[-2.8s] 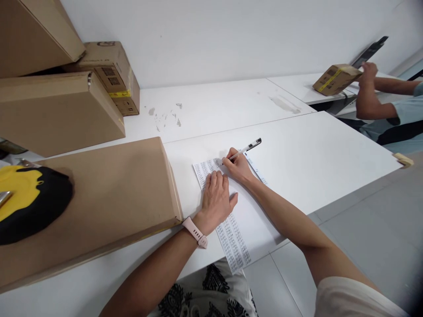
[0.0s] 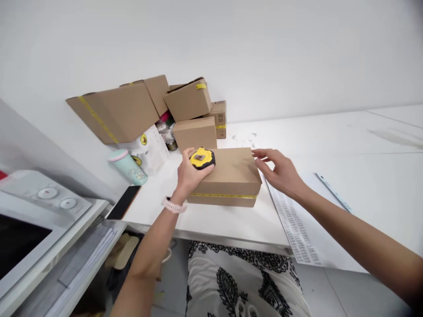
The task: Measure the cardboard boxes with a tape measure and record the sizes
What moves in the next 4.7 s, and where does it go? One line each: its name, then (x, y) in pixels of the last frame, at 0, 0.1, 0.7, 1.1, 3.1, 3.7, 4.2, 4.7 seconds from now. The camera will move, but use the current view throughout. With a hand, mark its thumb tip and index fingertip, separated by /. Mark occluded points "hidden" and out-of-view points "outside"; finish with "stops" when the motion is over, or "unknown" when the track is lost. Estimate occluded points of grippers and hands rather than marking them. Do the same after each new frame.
yellow and black tape measure: (202, 159) (204, 165) (184, 175) (165, 159) (225, 237) (184, 221) (158, 210) (156, 183)
cardboard box with yellow tape stripe: (225, 176) (225, 176) (225, 176) (225, 176) (225, 176) (225, 176) (225, 176) (218, 169)
left hand: (212, 167)/(194, 151) (212, 171)/(196, 154) (173, 165)/(183, 164) (158, 150)/(166, 152) (215, 235)/(218, 205) unknown
right hand: (257, 162)/(251, 154) (254, 161)/(247, 156) (249, 153)/(260, 171) (263, 157)/(268, 168) (231, 145)/(231, 146) (223, 149)/(231, 151) (251, 165)/(246, 170) (252, 163)/(255, 150)

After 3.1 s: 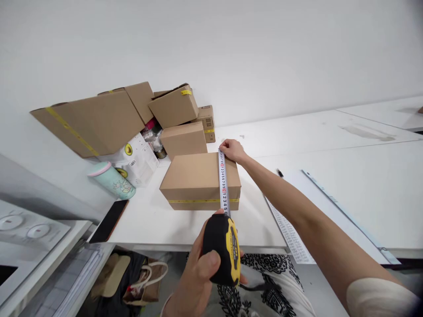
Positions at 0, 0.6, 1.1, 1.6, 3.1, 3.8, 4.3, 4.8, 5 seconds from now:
yellow and black tape measure: (222, 248) (177, 235) (148, 226) (144, 197) (250, 243) (218, 227) (147, 195) (161, 169) (166, 165)
cardboard box with yellow tape stripe: (200, 180) (200, 180) (200, 180) (210, 176) (211, 171) (211, 171) (211, 171) (207, 168) (209, 160)
right hand: (221, 149)/(221, 150) (214, 154)/(222, 155) (242, 168)/(238, 173) (243, 167)/(245, 153) (219, 141)/(222, 146) (231, 129)/(227, 139) (256, 181)/(252, 176) (236, 152)/(246, 161) (232, 145)/(239, 154)

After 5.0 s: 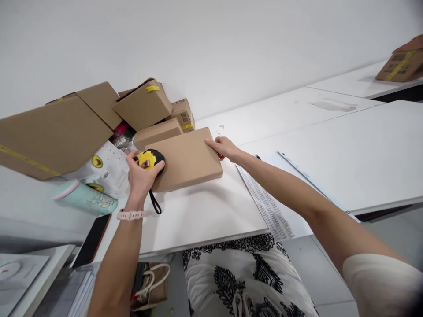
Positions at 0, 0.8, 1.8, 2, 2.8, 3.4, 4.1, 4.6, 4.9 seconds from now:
yellow and black tape measure: (141, 172) (161, 155) stops
pen with black cap: (260, 167) (265, 172) (281, 157) (283, 151) stops
right hand: (204, 140)/(214, 148) (262, 165)/(260, 162) (258, 157)/(263, 157) (260, 158)/(267, 159) stops

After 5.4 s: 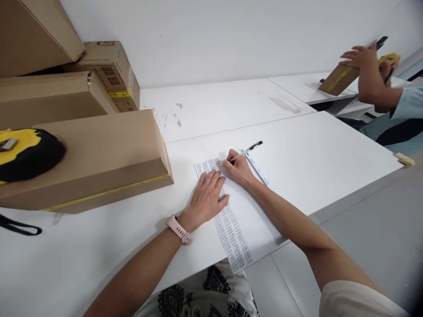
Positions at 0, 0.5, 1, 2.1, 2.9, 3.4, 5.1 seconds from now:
pen with black cap: (245, 151) (245, 151) (246, 151) (247, 150) (227, 171) (227, 171) hidden
right hand: (225, 162)/(230, 164) (225, 163)/(230, 164) (225, 162)/(231, 163) (226, 162)/(231, 163) (238, 157)/(226, 147) (239, 148)/(233, 145) unknown

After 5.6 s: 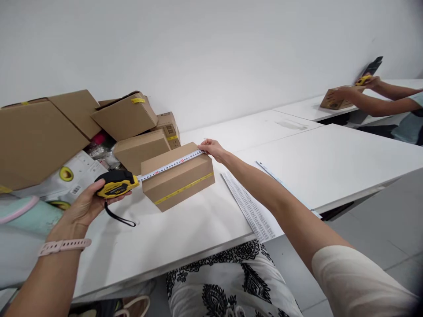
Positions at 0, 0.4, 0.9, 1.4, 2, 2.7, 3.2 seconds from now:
yellow and black tape measure: (116, 184) (121, 184) (124, 185) (124, 183) (123, 183) (120, 186) (177, 221)
left hand: (113, 178)/(119, 175) (116, 177)/(124, 174) (114, 181)/(125, 178) (112, 178)/(125, 175) (113, 179)/(127, 176) (110, 183)/(122, 181) (174, 217)/(174, 199)
right hand: (197, 147)/(202, 147) (198, 148)/(202, 147) (197, 151)/(199, 149) (197, 152)/(199, 150) (198, 152)/(199, 150) (199, 151)/(207, 152) (179, 147)/(179, 146)

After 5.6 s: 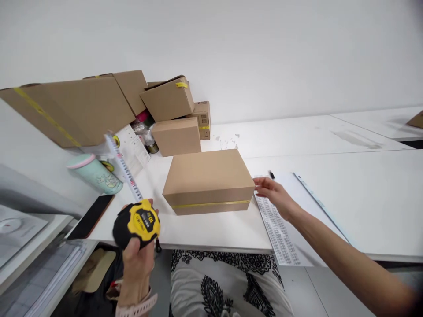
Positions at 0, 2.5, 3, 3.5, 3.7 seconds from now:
yellow and black tape measure: (137, 225) hidden outside (131, 270) (143, 236)
cardboard box with yellow tape stripe: (209, 180) (203, 190) stops
right hand: (253, 187)/(251, 182) (214, 150)/(218, 155) (276, 107)/(257, 108) (270, 191)/(260, 183) (249, 200)/(245, 190)

